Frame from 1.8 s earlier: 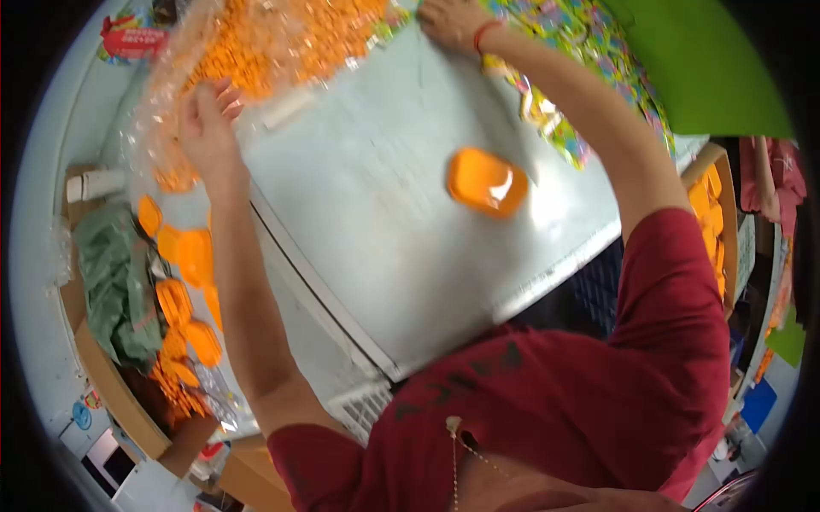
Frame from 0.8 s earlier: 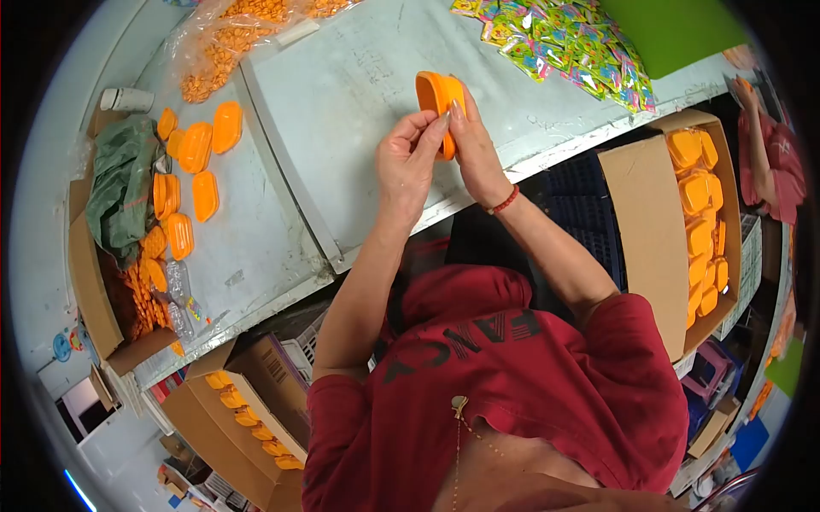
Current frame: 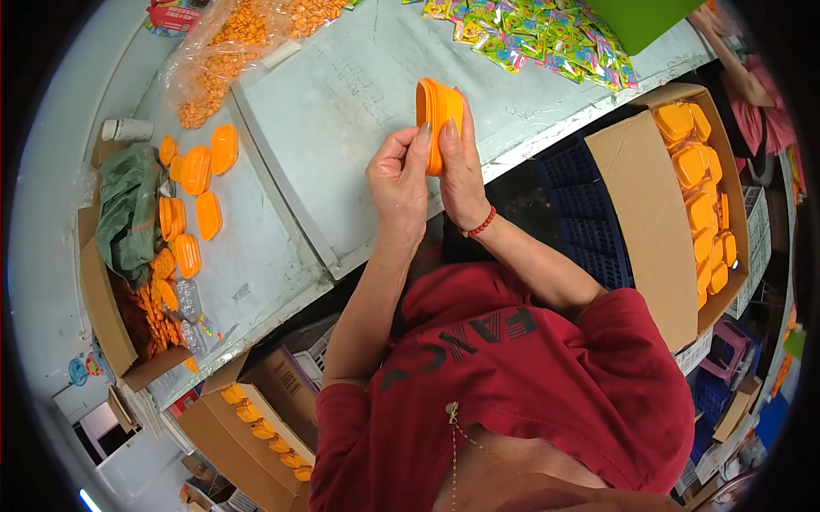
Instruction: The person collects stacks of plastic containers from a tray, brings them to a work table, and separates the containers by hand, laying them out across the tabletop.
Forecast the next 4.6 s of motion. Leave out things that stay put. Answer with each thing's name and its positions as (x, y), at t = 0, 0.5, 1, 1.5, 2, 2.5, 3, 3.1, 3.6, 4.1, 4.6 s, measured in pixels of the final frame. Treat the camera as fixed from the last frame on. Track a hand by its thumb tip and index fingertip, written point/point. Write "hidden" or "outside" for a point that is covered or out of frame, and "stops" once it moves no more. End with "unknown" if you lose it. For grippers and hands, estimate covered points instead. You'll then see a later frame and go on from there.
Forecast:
stack of orange plastic containers: (439, 118) (471, 104) (460, 107) (451, 102) (457, 106) (453, 107) (460, 104) (458, 105) (458, 104) (443, 107) (444, 119)
orange plastic container: hidden (383, 45) (377, 21) stops
left hand: (422, 131)/(431, 132) (390, 60)/(386, 59) (430, 75)/(431, 78) (447, 98)/(452, 106) (450, 102)/(456, 107) (447, 105)/(450, 108) (444, 105)/(447, 108) (444, 109)/(447, 112) (453, 113)/(454, 117) (444, 129)/(443, 130) (426, 118)/(432, 117)
right hand: (448, 125)/(453, 95) (464, 82)/(472, 70) (475, 74)/(468, 65) (466, 84)/(464, 68) (472, 90)/(469, 70) (464, 94)/(466, 73) (454, 99)/(472, 71) (460, 97)/(470, 72) (475, 94)/(462, 79) (473, 85)/(433, 85) (449, 115)/(455, 79)

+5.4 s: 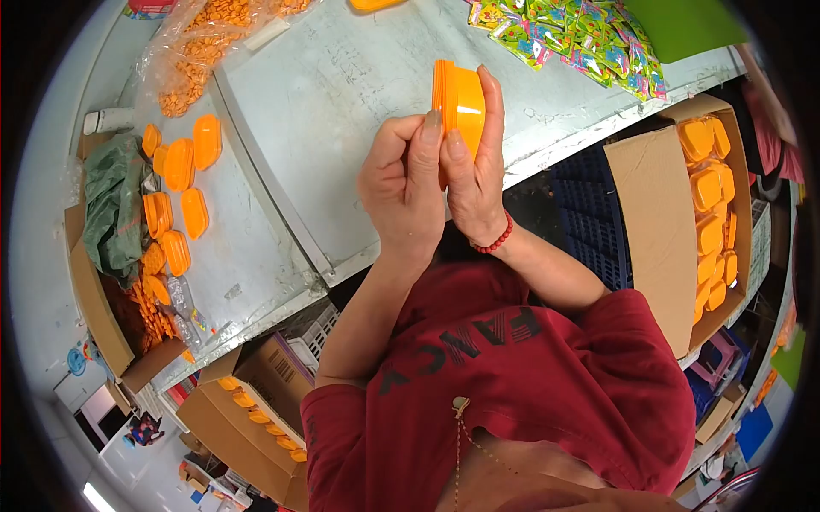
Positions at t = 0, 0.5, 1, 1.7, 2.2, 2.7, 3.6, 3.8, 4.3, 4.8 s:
stack of orange plastic containers: (457, 109) (461, 119) (454, 126) (503, 96) (498, 103) (517, 117) (508, 138) (516, 132) (521, 125) (542, 130)
orange plastic container: hidden (421, 123) (428, 121) (402, 29) stops
orange plastic container: hidden hidden hidden hidden (453, 96) (462, 69) stops
left hand: (427, 126)/(434, 130) (401, 120)/(415, 123) (423, 134)/(429, 129) (432, 35)/(430, 28) (440, 109)/(446, 115) (492, 112)/(487, 106) (494, 158)/(500, 162) (502, 161)/(506, 164) (499, 155)/(501, 155) (507, 158)/(511, 160)
right hand: (444, 140)/(485, 73) (465, 123)/(483, 74) (436, 154)/(468, 80) (519, 85)/(497, 76) (526, 93)/(491, 75) (551, 115)/(526, 86) (537, 153)/(525, 97) (544, 146)/(529, 95) (516, 142)/(529, 95) (540, 146)/(554, 94)

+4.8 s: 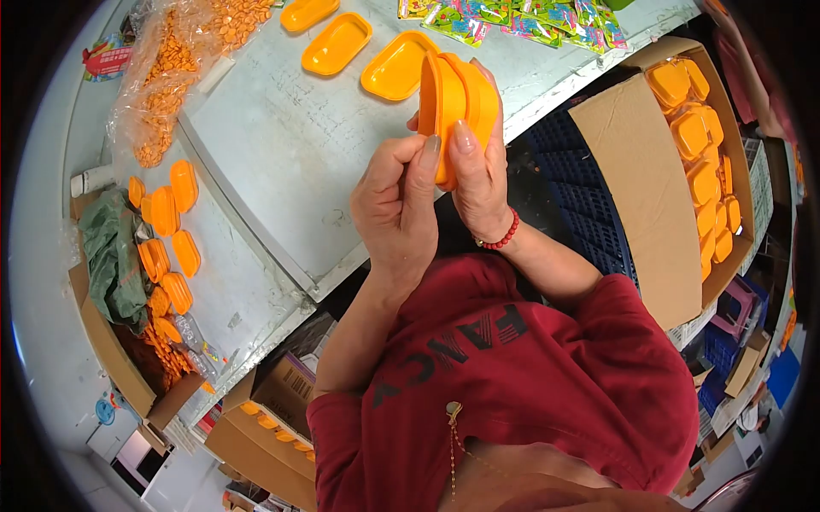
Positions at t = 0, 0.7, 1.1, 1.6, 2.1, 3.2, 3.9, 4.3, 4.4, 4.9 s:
stack of orange plastic containers: (459, 110) (469, 113) (462, 117) (480, 120) (508, 102) (481, 70) (323, 179) (362, 146) (365, 149) (331, 170)
orange plastic container: hidden hidden hidden (445, 120) (472, 107) (462, 88) stops
orange plastic container: hidden hidden hidden hidden hidden (235, 53) (229, 80) stops
orange plastic container: hidden hidden hidden hidden hidden hidden hidden (263, 126) (259, 95) (250, 100)
left hand: (423, 149)/(431, 150) (441, 152)/(439, 129) (434, 157)/(434, 131) (420, 129)/(416, 115) (476, 129)/(475, 110) (258, 63)/(250, 55) (313, 210)/(316, 199) (262, 141)/(260, 135) (266, 113)/(261, 107) (326, 187)/(332, 181)
right hand: (457, 128)/(474, 67) (460, 133)/(488, 65) (453, 137)/(475, 72) (475, 116)/(482, 77) (509, 99)/(512, 78) (499, 69)/(486, 35) (322, 199)/(335, 131) (351, 140)/(365, 106) (358, 140)/(367, 109) (339, 172)/(343, 125)

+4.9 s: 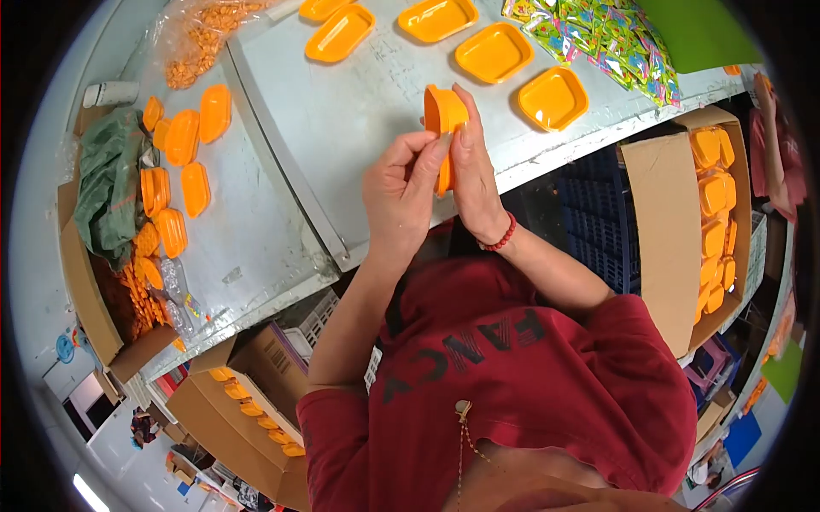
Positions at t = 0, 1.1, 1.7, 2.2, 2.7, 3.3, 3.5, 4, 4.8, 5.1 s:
stack of orange plastic containers: (446, 128) (464, 134) (458, 149) (478, 138) (497, 143) (480, 162) (484, 171) (475, 164) (591, 123) (505, 147)
left hand: (438, 143)/(441, 140) (436, 122)/(433, 119) (443, 173)/(450, 166) (452, 158)/(451, 148) (457, 145)/(455, 133) (462, 192)/(464, 181) (455, 195)/(459, 181) (464, 196)/(462, 189) (477, 201)/(488, 185) (472, 188)/(468, 171)
right hand: (467, 132)/(460, 90) (482, 127)/(478, 97) (479, 168)/(477, 107) (480, 153)/(501, 102) (524, 140)/(512, 104) (503, 183)/(496, 117) (505, 194)/(504, 119) unknown

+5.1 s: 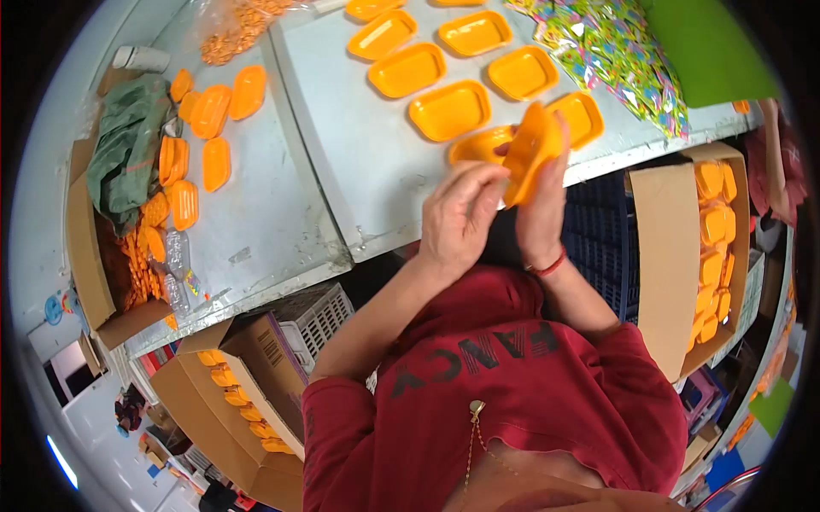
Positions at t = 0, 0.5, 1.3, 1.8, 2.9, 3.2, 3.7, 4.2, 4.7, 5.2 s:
stack of orange plastic containers: (533, 152) (321, 34) (313, 38) stops
stack of orange plastic containers: (247, 92) (247, 92) (350, 132) (369, 170) (368, 159) (365, 158) (373, 150) (412, 138) (386, 148) (373, 173)
left hand: (499, 187)/(498, 171) (330, 58)/(328, 51) (313, 181)/(313, 161) (315, 217)/(318, 205) (321, 230)/(326, 229) (312, 226)/(317, 225) (310, 198)/(315, 197) (307, 108)/(303, 107) (347, 175)/(353, 168) (310, 218)/(325, 213)
right hand: (559, 160)/(546, 116) (383, 141)/(405, 99) (294, 167)/(322, 113) (323, 205)/(341, 141) (322, 218)/(340, 146) (317, 217)/(337, 147) (334, 197)/(354, 142) (379, 132)/(405, 92) (363, 161)/(376, 111) (325, 222)/(341, 139)

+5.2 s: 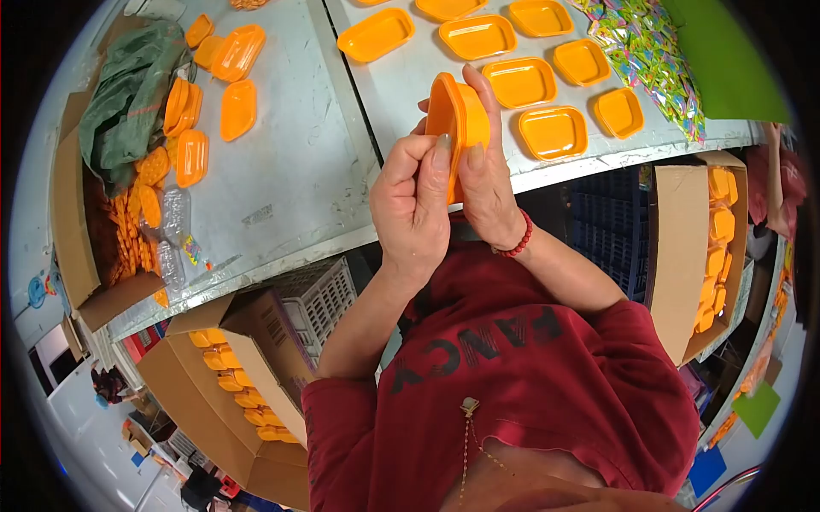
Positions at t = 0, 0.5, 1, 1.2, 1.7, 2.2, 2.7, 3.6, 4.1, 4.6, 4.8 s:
stack of orange plastic containers: (456, 125) (438, 102) (409, 138) (398, 175) (399, 168) (401, 117) (398, 132) (456, 112) (432, 129) stops
orange plastic container: hidden hidden (311, 109) (294, 87) outside (283, 20) stops
left hand: (438, 146)/(448, 146) (428, 143)/(427, 145) (323, 126)/(322, 117) (315, 100)/(318, 92) (310, 8)/outside (401, 129)/(405, 126) (382, 150)/(389, 147) (451, 149)/(451, 148) (436, 175)/(433, 178) (433, 178)/(426, 178) (430, 178)/(425, 176)
right hand: (476, 148)/(468, 73) (478, 129)/(451, 109) (409, 121)/(407, 91) (392, 171)/(398, 129) (398, 164)/(397, 126) (412, 108)/(409, 82) (397, 149)/(410, 87) (491, 114)/(457, 88) (475, 130)/(423, 112) (479, 126)/(433, 109) (478, 130)/(431, 115)

